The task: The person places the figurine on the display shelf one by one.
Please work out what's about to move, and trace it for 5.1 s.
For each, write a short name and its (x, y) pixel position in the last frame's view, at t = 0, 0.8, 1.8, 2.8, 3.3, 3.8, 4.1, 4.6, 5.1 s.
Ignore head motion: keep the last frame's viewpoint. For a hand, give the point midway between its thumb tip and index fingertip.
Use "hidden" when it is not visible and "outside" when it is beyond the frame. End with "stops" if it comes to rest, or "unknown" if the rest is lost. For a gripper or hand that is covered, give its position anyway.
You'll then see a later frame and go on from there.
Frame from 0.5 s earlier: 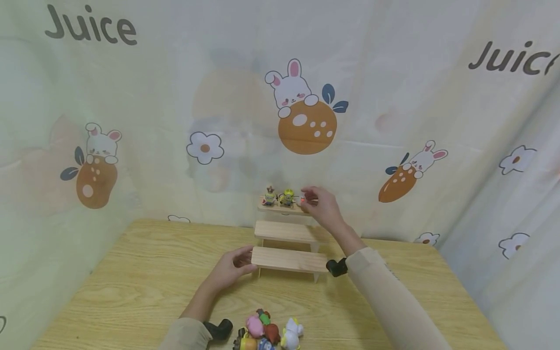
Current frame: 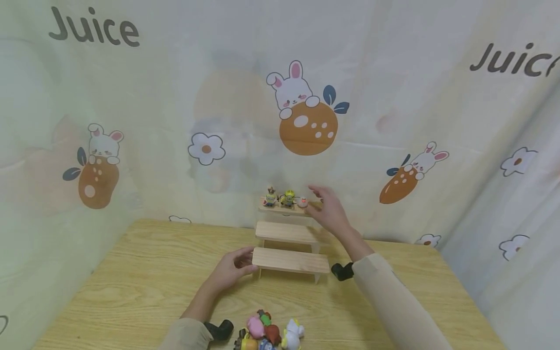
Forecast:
yellow figurine with white eared hat: (293, 334) (293, 334) hidden hidden hidden hidden hidden (298, 322) (307, 310)
right hand: (315, 197) (299, 294) (294, 338) (292, 336) (296, 332) (301, 327) (305, 319) (308, 319) (313, 309)

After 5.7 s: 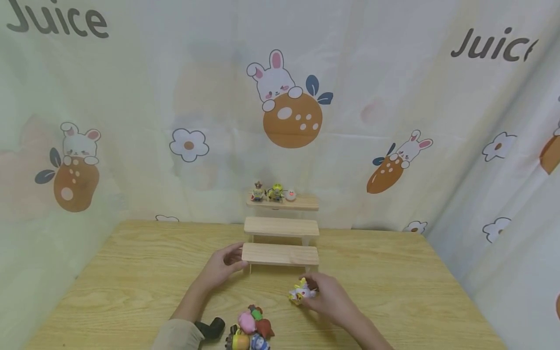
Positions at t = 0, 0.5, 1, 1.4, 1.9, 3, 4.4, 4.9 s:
yellow figurine with white eared hat: (301, 292) (301, 292) (300, 295) (300, 292) (312, 252) (308, 189) stops
right hand: (308, 286) (306, 286) (304, 293) (306, 289) (319, 249) (316, 186) stops

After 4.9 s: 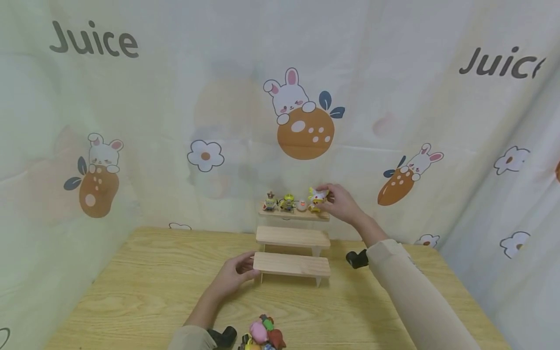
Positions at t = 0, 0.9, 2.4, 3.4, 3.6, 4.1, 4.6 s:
red-haired figurine in green: (272, 332) (272, 332) (271, 328) (274, 325) (273, 321) (272, 315) (272, 310)
right hand: (325, 197) (337, 201) (280, 329) (284, 323) (284, 317) (283, 309) (280, 306)

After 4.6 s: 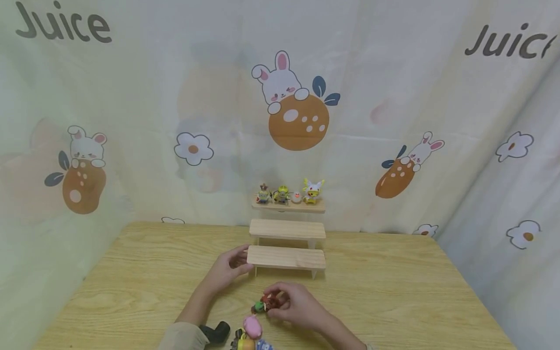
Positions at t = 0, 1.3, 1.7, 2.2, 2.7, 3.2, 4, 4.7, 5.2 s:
red-haired figurine in green: (267, 303) (274, 264) (274, 232) (266, 215) stops
right hand: (275, 300) (281, 258) (282, 227) (275, 210) (274, 210) (274, 210) (274, 210) (277, 209) (283, 249)

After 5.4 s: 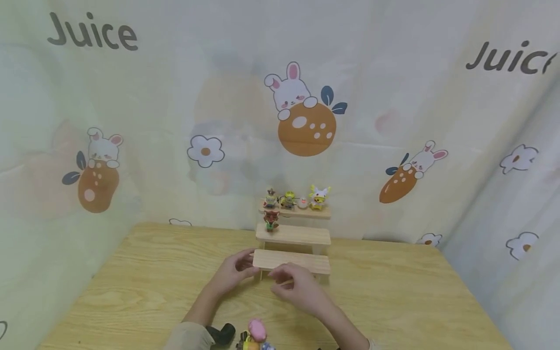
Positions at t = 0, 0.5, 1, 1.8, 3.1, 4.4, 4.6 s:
bright pink pig figurine: (256, 330) (256, 330) (257, 327) (266, 312) (277, 291) (300, 252) (300, 250)
right hand: (279, 278) (265, 313) (260, 323) (270, 307) (283, 282) (309, 247) (312, 242)

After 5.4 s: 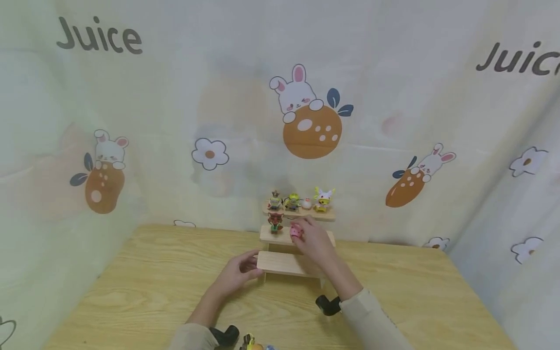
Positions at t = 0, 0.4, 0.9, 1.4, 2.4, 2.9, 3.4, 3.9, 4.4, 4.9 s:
yellow and blue minion figurine: hidden hidden hidden hidden hidden hidden outside (298, 322) (307, 299) (309, 299)
right hand: (300, 228) (297, 228) (297, 230) (305, 236) outside outside (296, 347) (308, 313) (317, 296) (317, 293)

